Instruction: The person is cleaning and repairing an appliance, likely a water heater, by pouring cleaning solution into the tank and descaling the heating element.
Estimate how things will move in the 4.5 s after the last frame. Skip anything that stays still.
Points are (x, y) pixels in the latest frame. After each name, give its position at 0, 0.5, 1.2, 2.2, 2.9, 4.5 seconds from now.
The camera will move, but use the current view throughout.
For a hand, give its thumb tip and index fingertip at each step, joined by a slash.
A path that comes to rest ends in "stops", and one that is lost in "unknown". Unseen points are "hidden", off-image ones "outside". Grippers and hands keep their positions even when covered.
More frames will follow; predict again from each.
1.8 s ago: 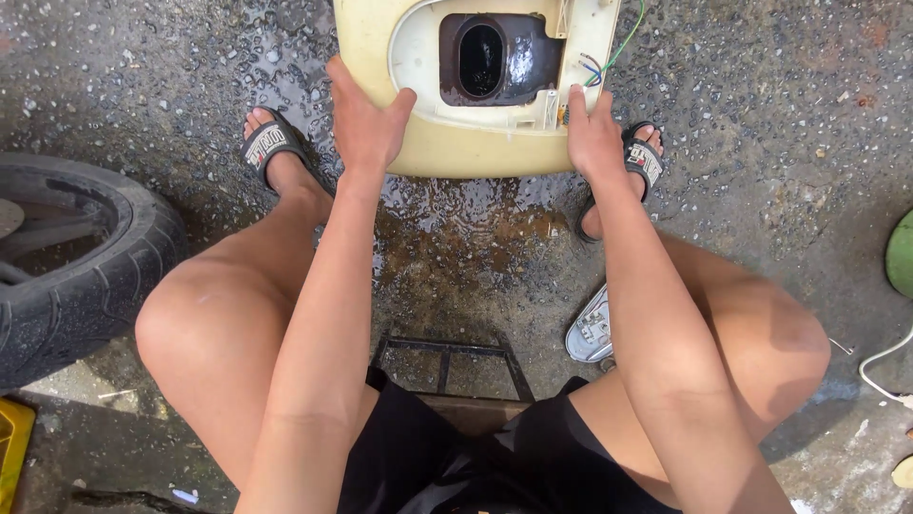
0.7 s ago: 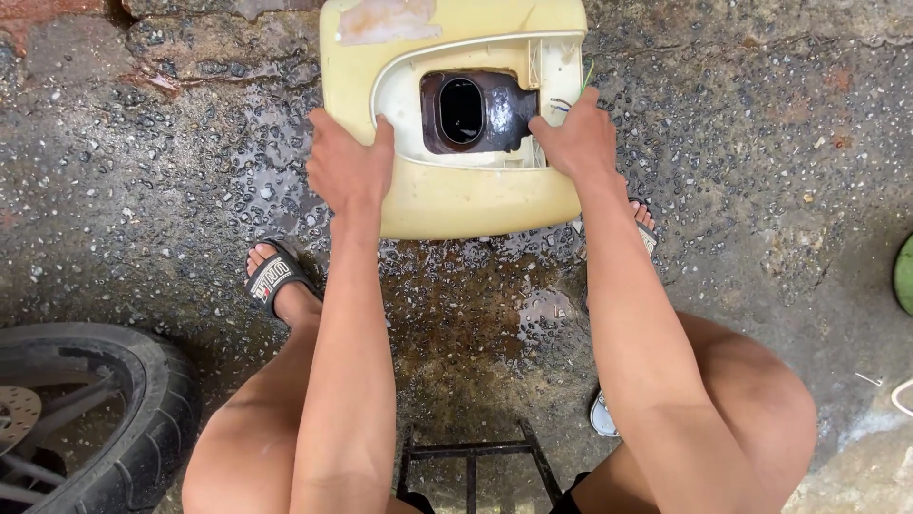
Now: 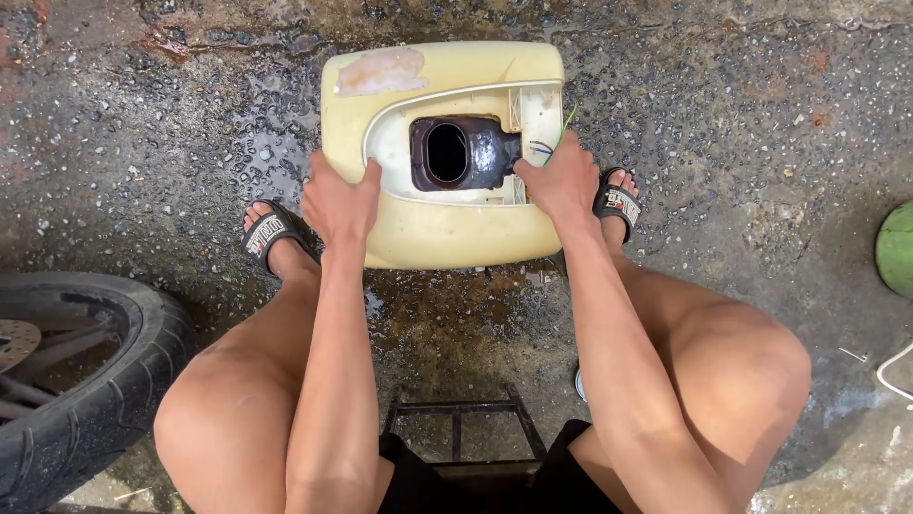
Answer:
cream water heater tank: (444, 153) (396, 166) (448, 160) (449, 155) stops
green plastic bucket: (897, 248) (897, 248) (897, 248) (897, 248) hidden outside
left hand: (369, 164)/(329, 160) (311, 182)/(277, 186) (381, 176)/(336, 176) (445, 270)/(430, 210) (863, 271)/(890, 226) outside
right hand: (521, 166)/(559, 147) (449, 182)/(500, 138) (519, 174)/(567, 133) (658, 478)/(657, 470) outside outside

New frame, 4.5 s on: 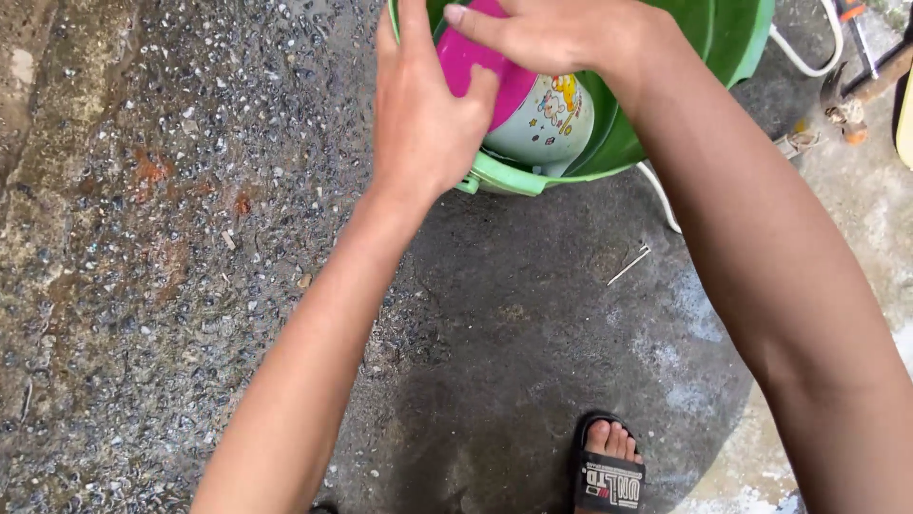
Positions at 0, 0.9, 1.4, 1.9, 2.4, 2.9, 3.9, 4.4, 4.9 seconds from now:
white pitcher with pink base: (516, 89) (546, 103) (527, 112) (535, 107) (528, 80) (514, 103) (482, 215) (464, 277) outside
green plastic bucket: (599, 71) (548, 69) (554, 65) (558, 66) (557, 64) (553, 59) (202, 354) stops
left hand: (479, 70)/outside (434, 58)/outside (435, 55)/(410, 10) (438, 58)/(421, 28) (443, 64)/(430, 35) (439, 58)/(419, 33) unknown
right hand: (453, 11)/(460, 21) (551, 84)/(531, 54) (472, 77)/(515, 43) (470, 77)/(505, 58) (457, 9)/(519, 13) (452, 43)/(497, 43) (527, 327)/(545, 292) outside/(523, 473) outside

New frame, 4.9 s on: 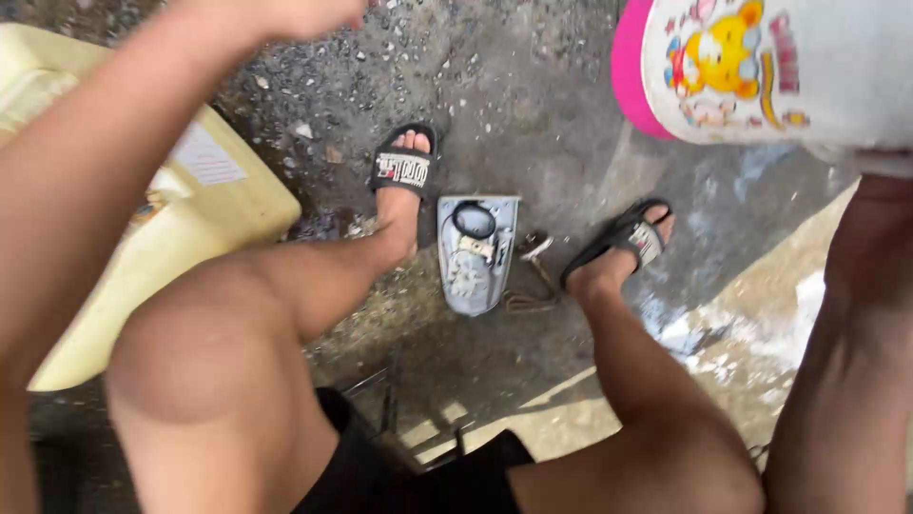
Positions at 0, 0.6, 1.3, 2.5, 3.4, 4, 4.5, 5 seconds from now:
white pitcher with pink base: (763, 69) (725, 346) (860, 330) outside outside outside outside outside
black rubber gasket ring: (474, 218) (489, 200) (558, 201) hidden outside outside outside outside
metal heating element with flange: (532, 274) (532, 274) (547, 278) hidden outside outside stops
left hand: (369, 10)/(372, 11) (469, 223)/(491, 209) (549, 216)/(550, 212) unknown
right hand: (863, 142)/(861, 170) (810, 440)/(802, 485) outside (109, 383)/(252, 431) outside outside outside outside

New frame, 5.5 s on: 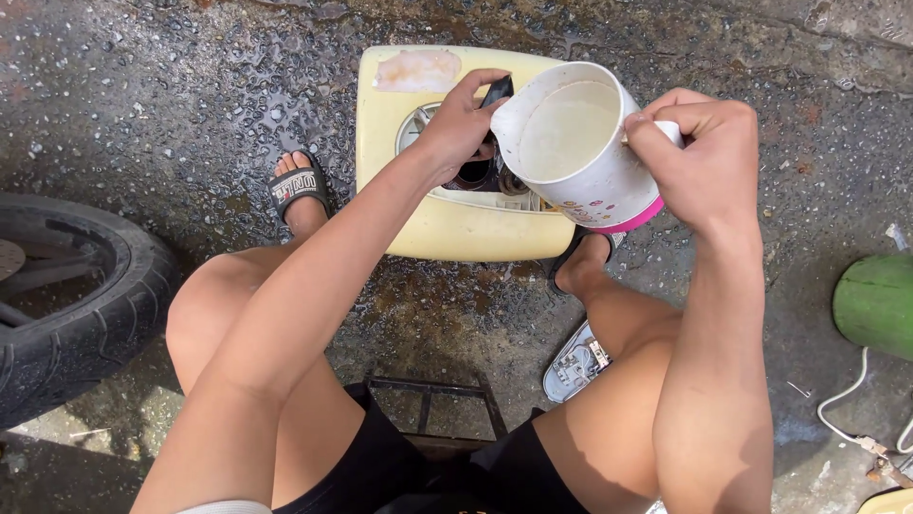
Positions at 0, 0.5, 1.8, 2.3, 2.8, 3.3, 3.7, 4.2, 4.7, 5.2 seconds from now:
white pitcher with pink base: (578, 146) (563, 173) (601, 117) (605, 106) (591, 115) (591, 110) (589, 106) (586, 114) (592, 123) (573, 137)
black rubber gasket ring: (492, 103) (486, 120) (458, 80) (468, 81) (459, 72) (474, 59) (475, 42) (486, 43) (491, 51) (492, 76)
left hand: (510, 101)/(511, 87) (498, 115)/(503, 105) (470, 62)/(486, 57) (448, 59)/(468, 31) (447, 52)/(472, 39) (466, 35)/(462, 55) (456, 68)/(469, 12) (456, 31)/(472, 17) (477, 86)/(491, 50) (484, 103)/(499, 83)
right hand: (637, 125)/(646, 167) (610, 153)/(610, 181) (693, 108)/(686, 150) (698, 105)/(688, 144) (684, 107)/(667, 136) (680, 108)/(660, 134) (677, 105)/(662, 136) (664, 106)/(655, 147) (639, 110)/(634, 135) (619, 123)/(617, 140)

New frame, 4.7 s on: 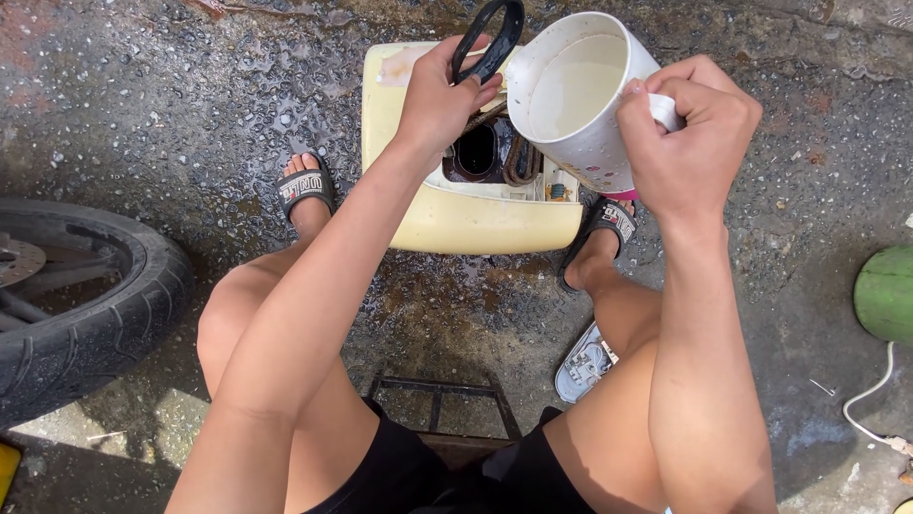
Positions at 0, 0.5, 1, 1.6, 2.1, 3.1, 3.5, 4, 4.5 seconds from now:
white pitcher with pink base: (588, 103) (570, 118) (577, 118) (565, 118) (564, 117) (574, 119) (562, 126) (595, 118) (569, 124)
black rubber gasket ring: (488, 41) (490, 67) (468, 60) (447, 54) (459, 71) (487, 104) (487, 99) (493, 90) (451, 76)
left hand: (475, 76)/(487, 41) (482, 93)/(496, 74) (457, 88)/(479, 38) (472, 49)/(460, 64) (480, 56)/(482, 61) (474, 87)/(478, 77) (475, 100)/(500, 53) (492, 100)/(506, 29) (428, 10)/(455, 43)
right hand: (634, 86)/(631, 113) (615, 101)/(614, 119) (647, 93)/(645, 130) (631, 93)/(630, 130) (629, 93)/(628, 130) (617, 95)/(614, 113) (613, 104)/(613, 126) (677, 90)/(673, 134) (643, 102)/(645, 142)

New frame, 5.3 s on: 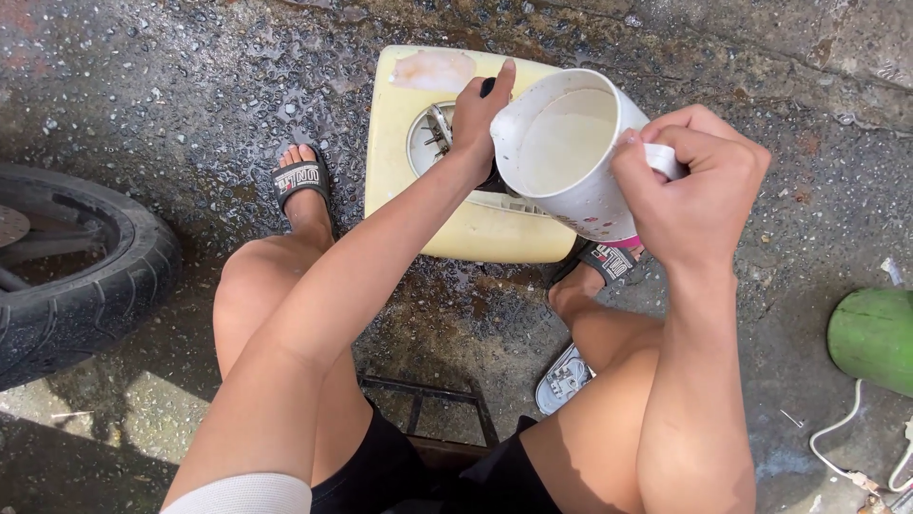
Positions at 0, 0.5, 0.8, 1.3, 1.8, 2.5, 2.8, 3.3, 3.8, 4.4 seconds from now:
white pitcher with pink base: (575, 154) (614, 124) (577, 126) (578, 124) (594, 132) (592, 136) (589, 136) (599, 129) (587, 140) (564, 152)
black rubber gasket ring: (489, 97) (495, 86) (480, 92) (477, 90) (491, 112) (500, 100) (494, 107) (498, 107) (483, 119) (479, 134)
left hand: (508, 62)/(495, 102) (520, 66)/(518, 76) (492, 70)/(495, 84) (494, 82)/(501, 78) (486, 79)/(493, 80) (480, 85)/(506, 72) (490, 79)/(497, 93) (482, 93)/(505, 94) (470, 98)/(466, 98) (467, 110)/(484, 102)
right hand: (631, 139)/(633, 165) (679, 104)/(677, 143) (643, 104)/(637, 135) (636, 106)/(629, 126) (653, 115)/(648, 149) (653, 121)/(645, 145) (654, 117)/(647, 141) (665, 110)/(662, 144) (645, 120)/(639, 137) (599, 125)/(604, 145)

